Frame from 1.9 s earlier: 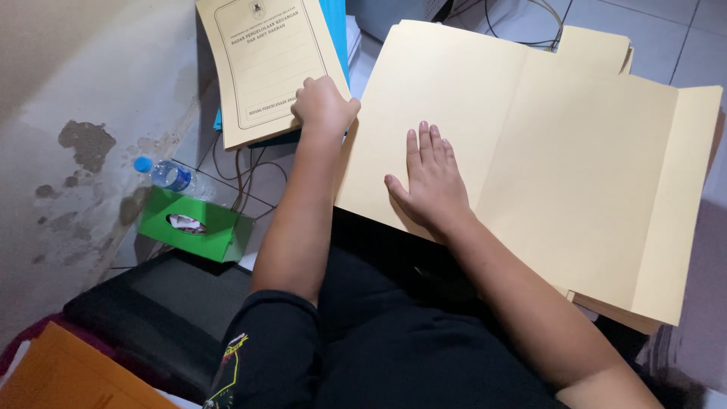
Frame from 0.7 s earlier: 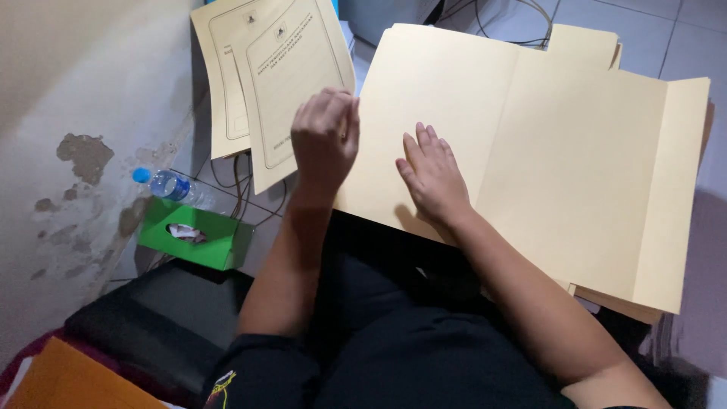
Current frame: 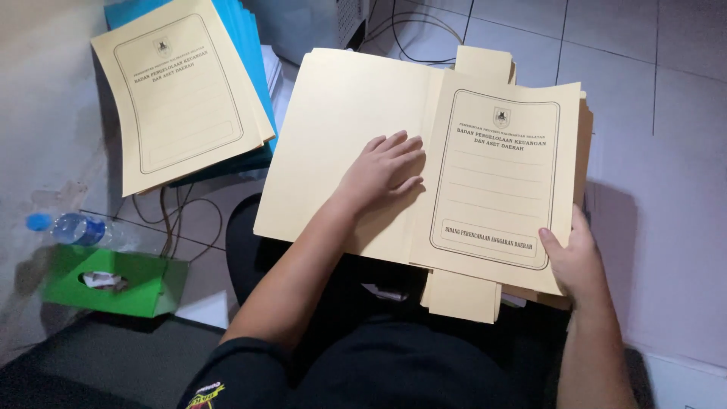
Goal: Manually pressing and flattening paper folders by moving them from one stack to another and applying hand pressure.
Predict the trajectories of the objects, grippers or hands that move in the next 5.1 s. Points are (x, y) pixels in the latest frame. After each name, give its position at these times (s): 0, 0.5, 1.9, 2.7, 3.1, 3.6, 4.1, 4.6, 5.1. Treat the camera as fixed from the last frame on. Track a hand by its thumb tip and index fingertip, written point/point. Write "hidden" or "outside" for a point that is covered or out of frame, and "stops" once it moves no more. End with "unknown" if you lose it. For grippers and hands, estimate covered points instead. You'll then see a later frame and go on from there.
cream paper folder with printed cover: (498, 182) (488, 179) (416, 163) (435, 166) (430, 167) (417, 165) stops
left hand: (418, 184)/(418, 164) (421, 196)/(426, 151) (287, 146)/(308, 116) (437, 139)/(443, 119) (436, 139)/(443, 119) (439, 138)/(441, 113) (434, 126)/(431, 98) (436, 129)/(429, 101) (438, 132)/(430, 103)
right hand: (543, 229)/(552, 201) (542, 226)/(569, 196) (391, 221)/(406, 182) (399, 223)/(411, 190) (487, 201)/(514, 179) (514, 177)/(548, 154) (523, 110)/(543, 86) (494, 255)/(516, 190) (432, 290)/(448, 203)

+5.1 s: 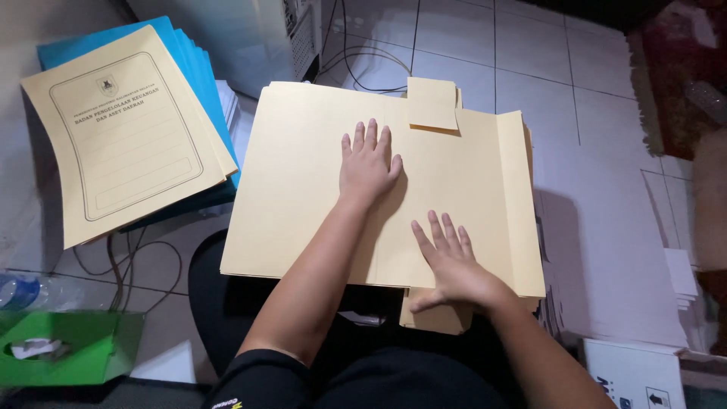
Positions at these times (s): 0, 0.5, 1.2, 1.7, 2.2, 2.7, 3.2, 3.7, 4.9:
cream paper folder with printed cover: (383, 189) (385, 191) (389, 192) (387, 192) (386, 188) (390, 191) (391, 190) (314, 170) (314, 170)
cream paper folder with printed cover: (125, 134) (125, 134) (125, 134) (125, 134) (125, 134) (125, 134) (125, 134) (125, 134) (146, 136)
left hand: (398, 158)/(387, 131) (392, 152)/(383, 127) (393, 151)/(383, 125) (391, 153)/(379, 128) (388, 150)/(380, 125) (386, 150)/(381, 122) (389, 152)/(383, 135) (376, 197)/(374, 167) (216, 160)/(210, 160)
right hand: (409, 311)/(414, 223) (392, 120)/(416, 100) (449, 127)/(478, 116) (454, 261)/(480, 227) (395, 178)/(417, 145) (392, 114)/(408, 86) (474, 162)/(502, 148) (432, 181)/(461, 159) (306, 185)/(311, 152)

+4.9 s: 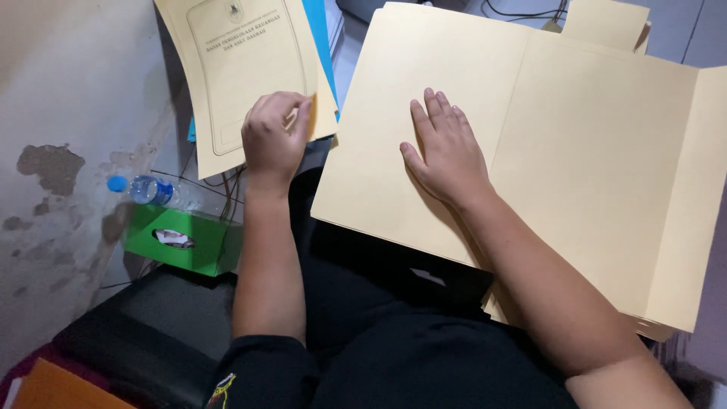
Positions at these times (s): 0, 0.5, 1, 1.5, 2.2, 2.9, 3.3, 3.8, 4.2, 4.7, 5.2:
cream paper folder with printed cover: (252, 68) (281, 71) (596, 178) (595, 174) (588, 179) (599, 148) (504, 151) (509, 156) (506, 162) (506, 159) (501, 156)
left hand: (314, 106)/(308, 105) (325, 117)/(341, 78) (534, 188)/(540, 165) (510, 174)/(519, 132) (506, 188)/(514, 145) (490, 152)/(512, 136) (414, 122)/(411, 105) unknown
right hand: (401, 145)/(413, 105) (442, 125)/(426, 112) (671, 266)/(687, 227) (667, 271)/(694, 226) (659, 273)/(691, 232) (541, 183)/(549, 152) (471, 209)/(493, 158) (478, 208)/(504, 165) (487, 209)/(510, 170) (484, 201)/(509, 164) (560, 187)/(600, 162)

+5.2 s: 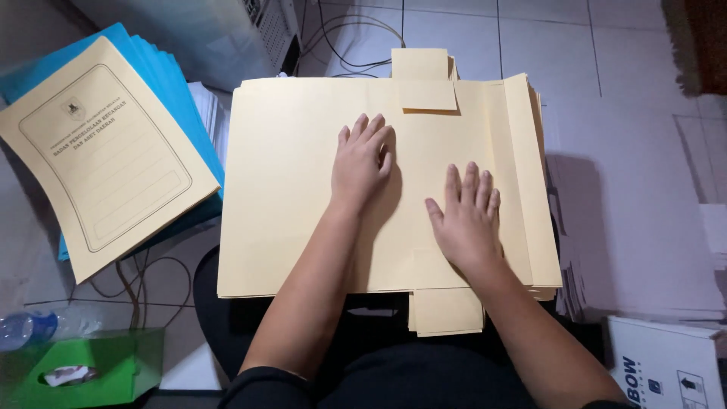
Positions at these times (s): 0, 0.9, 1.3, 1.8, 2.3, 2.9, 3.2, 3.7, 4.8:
left hand: (388, 152)/(393, 130) (383, 149)/(386, 125) (375, 146)/(379, 122) (376, 147)/(377, 124) (386, 149)/(380, 123) (381, 149)/(376, 118) (382, 145)/(376, 119) (390, 146)/(378, 119) (380, 151)/(370, 128)
right hand: (428, 201)/(452, 171) (470, 117)/(488, 85) (450, 176)/(459, 125) (458, 308)/(459, 224) (398, 197)/(417, 145) (384, 102)/(404, 71) (437, 101)/(469, 75) (484, 220)/(508, 182) (381, 139)/(400, 108)

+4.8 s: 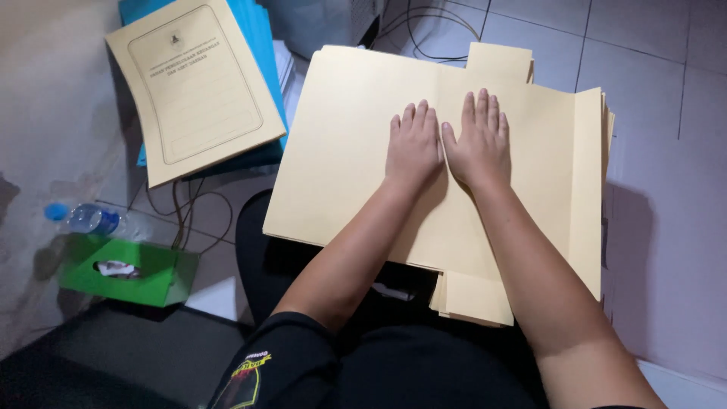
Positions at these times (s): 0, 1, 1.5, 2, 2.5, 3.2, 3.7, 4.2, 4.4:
cream paper folder with printed cover: (432, 168) (346, 150) stops
cream paper folder with printed cover: (194, 85) (194, 85) (194, 88) (195, 90) (355, 135) (502, 182) stops
left hand: (439, 135)/(434, 110) (283, 139)/(277, 116) (279, 131)/(275, 129) (264, 118)/(267, 121) (426, 206)/(420, 212) (430, 181)/(436, 154) (435, 189)/(437, 159) (435, 193)/(436, 166) (435, 197)/(435, 165)
right hand: (444, 121)/(469, 96) (292, 170)/(299, 130) (293, 169)/(299, 130) (293, 169)/(299, 130) (426, 141)/(395, 133) (570, 226)/(580, 191) (572, 226)/(584, 192) (571, 224)/(580, 192) (566, 224)/(577, 194)

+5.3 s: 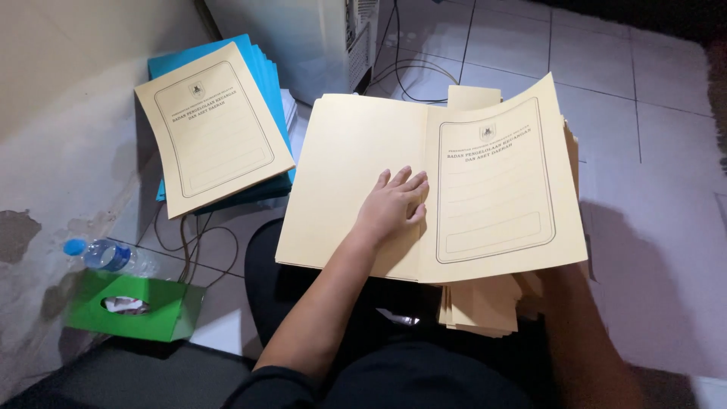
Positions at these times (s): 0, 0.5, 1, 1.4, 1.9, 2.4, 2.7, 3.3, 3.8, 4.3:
cream paper folder with printed cover: (494, 185) (422, 194) (426, 197) (425, 190) (426, 190) (435, 196) (423, 194) stops
left hand: (422, 209)/(429, 184) (308, 175)/(356, 161) (408, 202)/(394, 173) (408, 203)/(397, 176) (406, 196)/(398, 170) (433, 191)/(402, 174) (436, 187)/(430, 156) stops
right hand: (544, 194)/(527, 181) (414, 246)/(420, 205) (413, 243)/(420, 206) (409, 169)/(422, 145) (407, 175)/(418, 149) (501, 230)/(537, 214) (516, 219)/(550, 197) (512, 152)/(531, 128) (509, 288)/(511, 228) (438, 262)/(450, 204)

